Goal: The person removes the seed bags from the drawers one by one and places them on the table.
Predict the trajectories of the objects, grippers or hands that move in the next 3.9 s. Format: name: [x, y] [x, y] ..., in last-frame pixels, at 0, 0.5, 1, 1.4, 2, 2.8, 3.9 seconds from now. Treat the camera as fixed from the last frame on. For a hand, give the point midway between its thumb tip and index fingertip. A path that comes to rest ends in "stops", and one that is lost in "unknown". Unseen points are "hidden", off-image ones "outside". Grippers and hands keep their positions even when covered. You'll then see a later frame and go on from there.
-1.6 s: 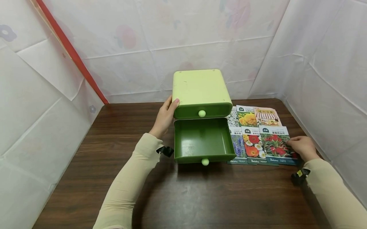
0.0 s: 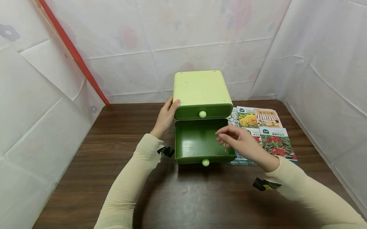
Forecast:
dark green drawer with round knob: [204, 142] [204, 142] [204, 142] [204, 141] [204, 140] [204, 132] [202, 124]

